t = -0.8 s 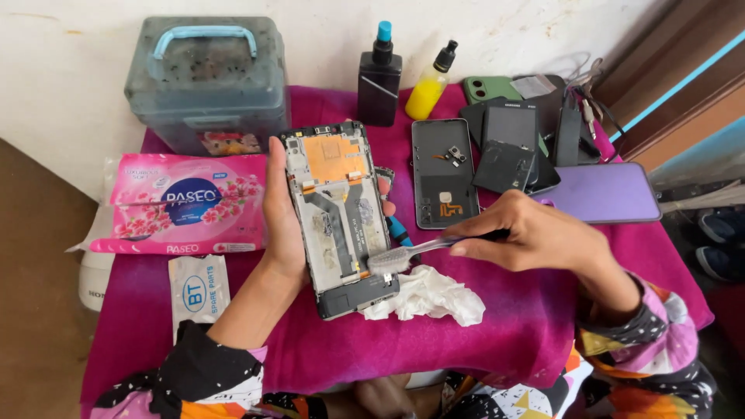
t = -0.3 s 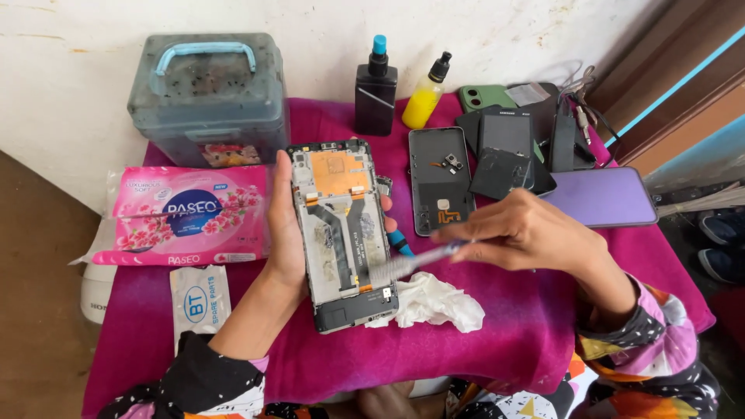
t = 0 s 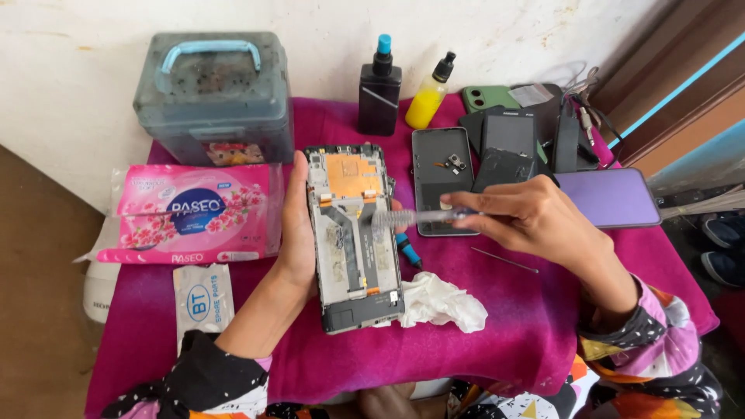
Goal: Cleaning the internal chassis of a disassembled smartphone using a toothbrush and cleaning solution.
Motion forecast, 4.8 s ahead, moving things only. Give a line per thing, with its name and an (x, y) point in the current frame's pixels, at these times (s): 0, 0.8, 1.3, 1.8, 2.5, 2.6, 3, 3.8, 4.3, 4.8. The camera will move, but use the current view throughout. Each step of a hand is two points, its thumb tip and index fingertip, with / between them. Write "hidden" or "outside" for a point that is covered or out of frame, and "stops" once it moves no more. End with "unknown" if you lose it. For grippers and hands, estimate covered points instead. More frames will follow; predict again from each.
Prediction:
clear-handled toothbrush: (433, 216) (415, 217) (409, 236) (413, 276) (405, 226) (410, 210) (404, 215) (406, 281) (399, 243) (401, 231)
left hand: (297, 155)/(382, 174) (313, 159)/(401, 182) (312, 162)/(396, 177) (294, 158)/(383, 181) (306, 163)/(393, 182) (310, 160)/(397, 187) (312, 162)/(399, 186) (295, 159)/(383, 183) (306, 163)/(390, 185) (310, 165)/(392, 181)
right hand: (461, 230)/(445, 198) (441, 235)/(425, 200) (436, 253)/(416, 219) (440, 285)/(417, 257) (428, 245)/(409, 209) (431, 229)/(416, 193) (428, 235)/(418, 203) (431, 291)/(412, 260) (421, 262)/(406, 219) (419, 245)/(420, 227)

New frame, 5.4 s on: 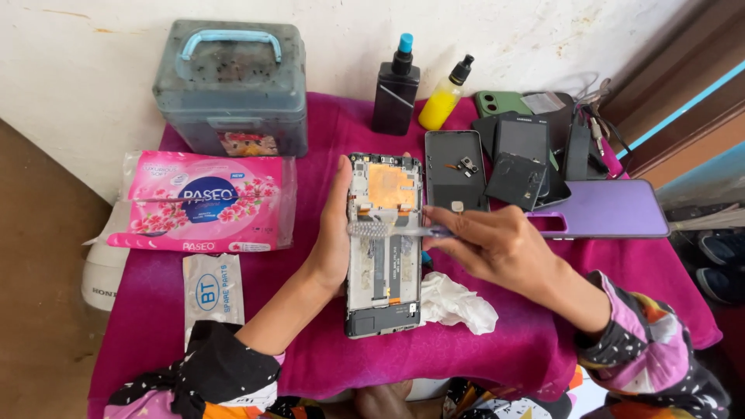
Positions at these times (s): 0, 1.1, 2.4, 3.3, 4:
disassembled smartphone chassis: (384, 244) (369, 221) (384, 238) (370, 227) (385, 244)
clear-handled toothbrush: (413, 230) (417, 255) (412, 219) (404, 281) (412, 221)
left hand: (341, 157)/(416, 173) (320, 144)/(392, 151) (335, 159)/(411, 179) (318, 143)/(398, 153) (327, 159)/(412, 166)
right hand: (431, 243)/(422, 214) (460, 258)/(425, 235) (456, 233)/(430, 226) (447, 285)/(419, 285) (458, 237)/(433, 228)

